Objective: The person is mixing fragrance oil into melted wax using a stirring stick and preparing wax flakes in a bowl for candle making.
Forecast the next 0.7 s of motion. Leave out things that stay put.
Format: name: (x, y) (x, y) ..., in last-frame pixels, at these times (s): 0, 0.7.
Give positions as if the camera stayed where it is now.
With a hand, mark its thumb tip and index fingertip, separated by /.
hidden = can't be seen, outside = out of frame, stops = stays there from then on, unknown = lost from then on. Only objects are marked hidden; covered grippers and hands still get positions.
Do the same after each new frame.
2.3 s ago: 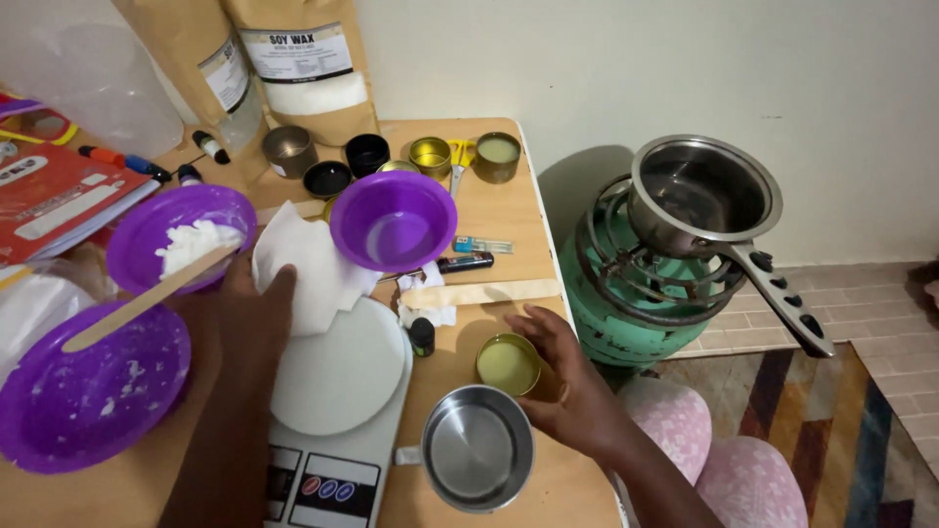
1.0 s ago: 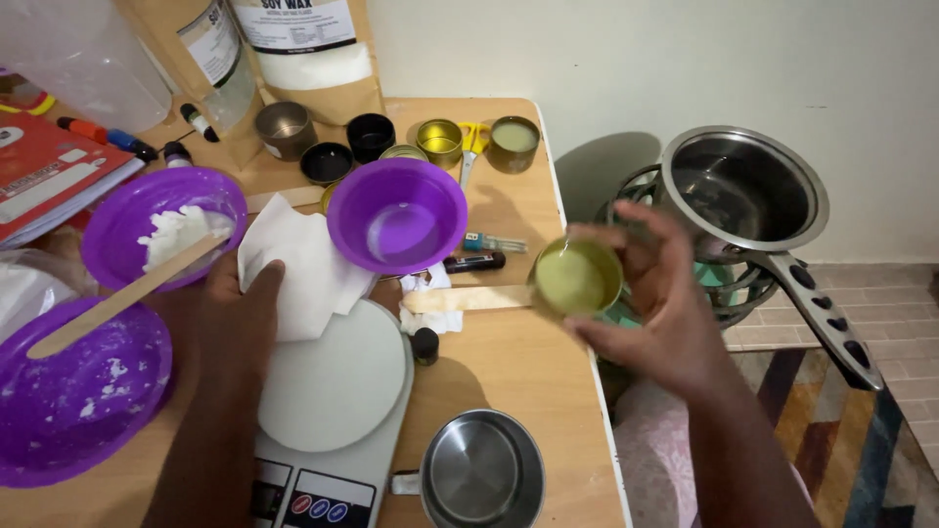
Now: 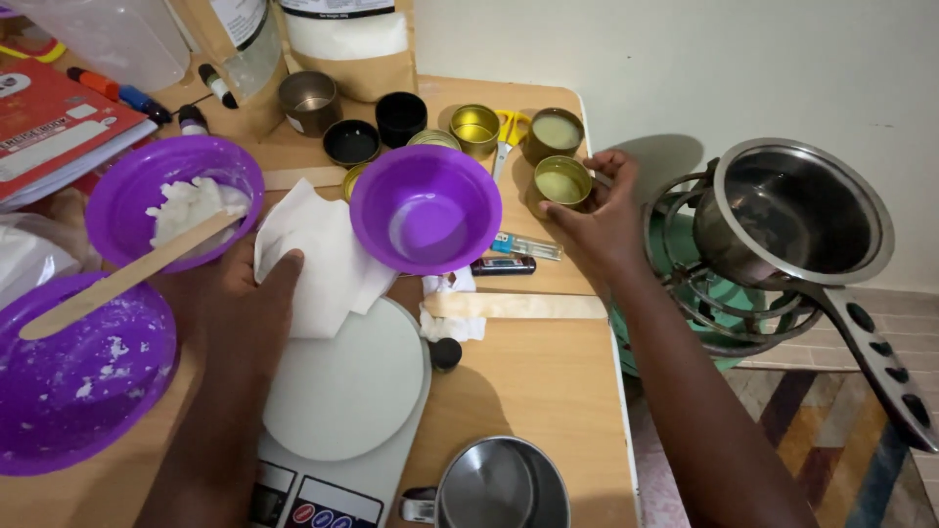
left hand: (301, 255)/(282, 236) (278, 264)/(285, 228)
right hand: (544, 208)/(605, 158) (735, 442)/(693, 441)

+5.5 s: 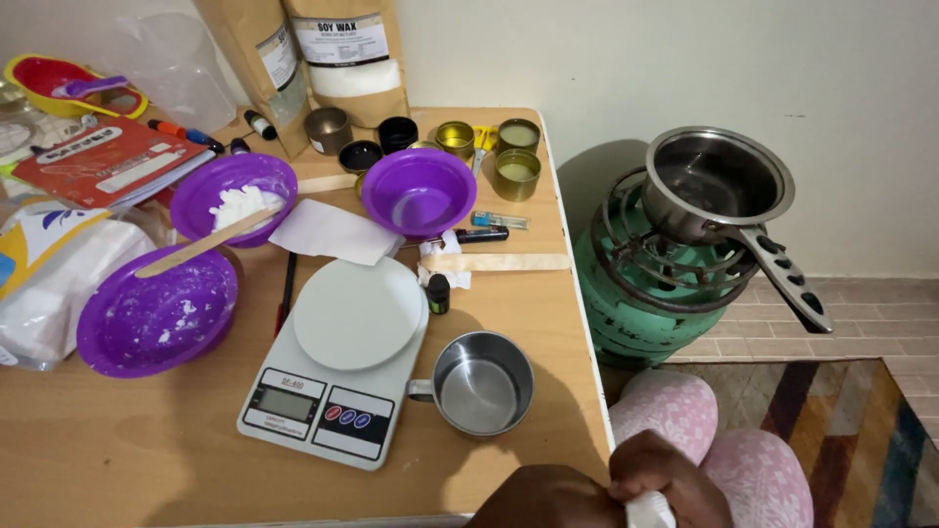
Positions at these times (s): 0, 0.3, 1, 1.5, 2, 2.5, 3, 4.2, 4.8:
white paper napkin: (647, 510) (419, 384) (338, 215) (337, 243) stops
stainless steel mug: (481, 383) (481, 383) (481, 383) (481, 383) (485, 386) (492, 388) (480, 397) (276, 292) (215, 292)
white digital kitchen scale: (342, 359) (342, 359) (342, 359) (350, 356) (343, 362) (338, 362) (338, 362) (362, 362) (391, 389)

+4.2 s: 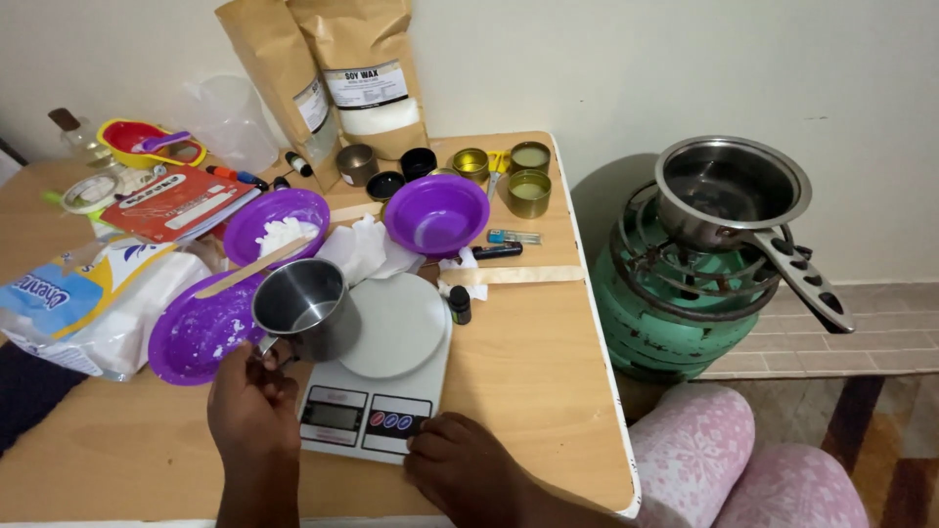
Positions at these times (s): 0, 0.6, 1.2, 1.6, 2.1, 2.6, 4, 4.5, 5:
stainless steel mug: (307, 307) (257, 308) (185, 318) (201, 312) (196, 319) (196, 319) (196, 319) (208, 318) (204, 222)
white digital kitchen scale: (379, 365) (402, 387) (393, 392) (377, 403) stops
purple bowl of white wax: (277, 229) (277, 229) (277, 229) (277, 229) (277, 229) (271, 228) (398, 337) stops
left hand: (248, 344)/(254, 361) (195, 354)/(190, 376) (142, 363)/(140, 383) (159, 347)/(164, 358) (239, 305)/(228, 312) (313, 244)/(308, 228) (197, 350)/(213, 383) (183, 344)/(191, 370) (175, 254)/(194, 293)
right hand: (405, 465)/(410, 467) (432, 484)/(465, 488) (432, 490)/(456, 492) (428, 491)/(441, 488) (424, 488)/(437, 485) (426, 486)/(438, 482) (432, 484)/(440, 482) stops

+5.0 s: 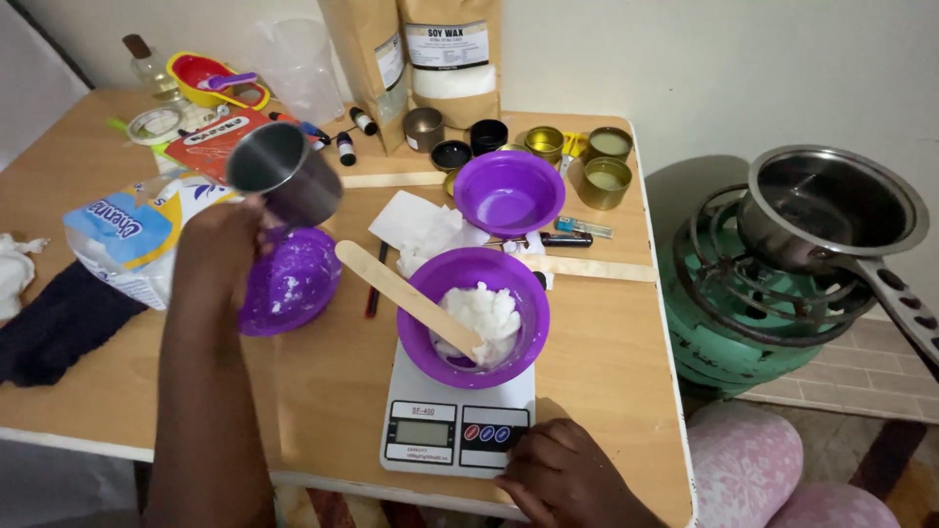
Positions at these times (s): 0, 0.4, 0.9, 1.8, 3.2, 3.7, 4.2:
stainless steel mug: (283, 172) (342, 186) (343, 196) stops
white digital kitchen scale: (462, 396) (462, 396) (462, 396) (457, 399) (368, 357) stops
purple bowl of white wax: (472, 318) (472, 318) (472, 318) (467, 318) (541, 256) (657, 293) (659, 303)
left hand: (250, 202)/(265, 244) (326, 199)/(323, 208) (296, 225)/(309, 254) (410, 338)/(423, 353) (477, 299)/(494, 305) (593, 307)/(613, 311) (601, 318)/(622, 326)
right hand: (497, 481)/(502, 478) (498, 478)/(506, 476) (498, 477)/(503, 473) (485, 487)/(521, 372) (589, 407)/(580, 374) outside (902, 289)/(866, 295)

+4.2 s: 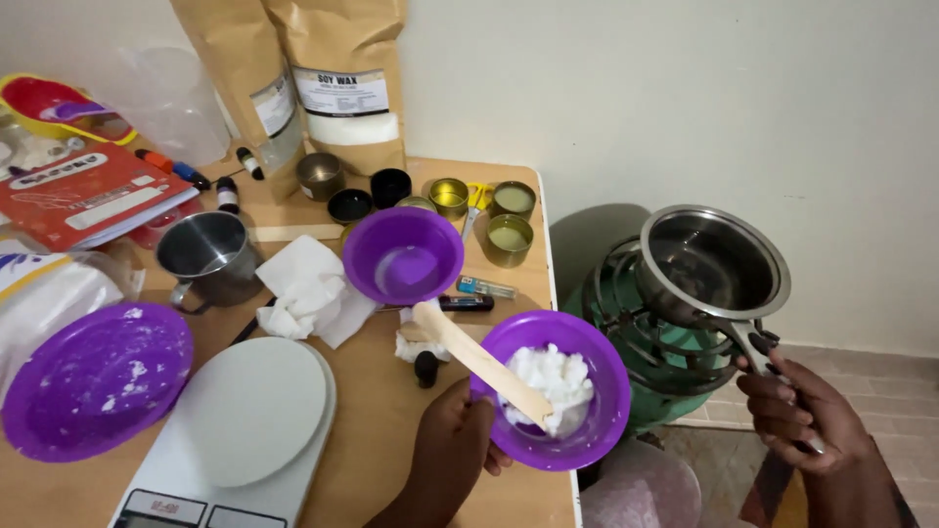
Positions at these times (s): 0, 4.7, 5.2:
purple bowl of white wax: (549, 389) (455, 523) (455, 523)
wooden stirring stick: (483, 365) (426, 440) (435, 405)
steel saucepan with long handle: (712, 267) (478, 494) (478, 494)
left hand: (489, 407)/(511, 415) (395, 349)/(403, 328) (429, 336)/(429, 305)
right hand: (771, 356)/(742, 361) outside (581, 426)/(564, 398)

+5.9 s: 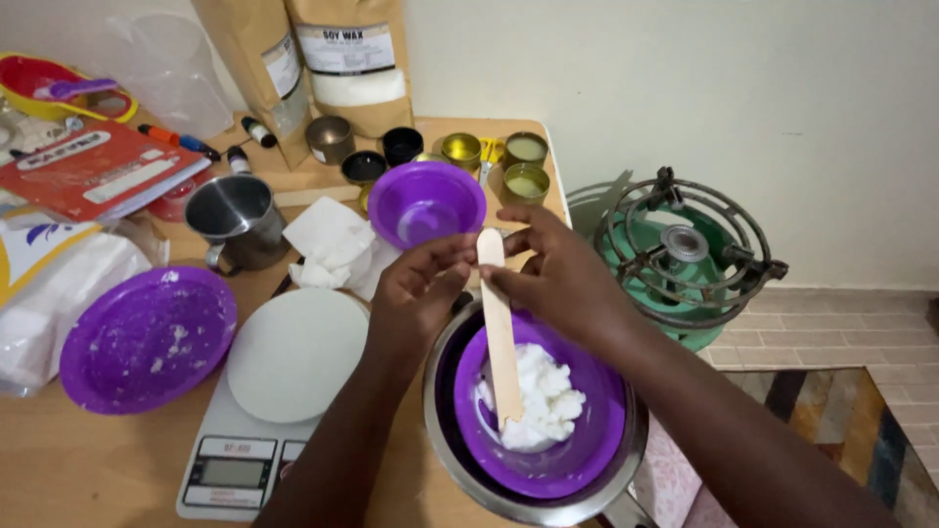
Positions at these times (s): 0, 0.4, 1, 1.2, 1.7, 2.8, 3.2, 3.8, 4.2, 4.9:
wooden stirring stick: (499, 329) (508, 318) (519, 315) (526, 316) (573, 379) (734, 454) (746, 483) (690, 481) (643, 460) (640, 459)
left hand: (465, 267)/(468, 233) (479, 283)/(479, 260) (501, 316)/(487, 325) (501, 315)/(481, 329) (496, 309)/(469, 328) (502, 317)/(481, 328) (501, 316)/(480, 325) (497, 317)/(474, 331) stops
right hand: (491, 274)/(506, 215) (515, 260)/(517, 219) (544, 257)/(540, 239) (557, 257)/(550, 245) (608, 354)/(609, 356) (798, 486)/(785, 475) (795, 500)/(786, 489) (743, 524)/(731, 497) (679, 497)/(671, 477) (675, 493)/(667, 478)

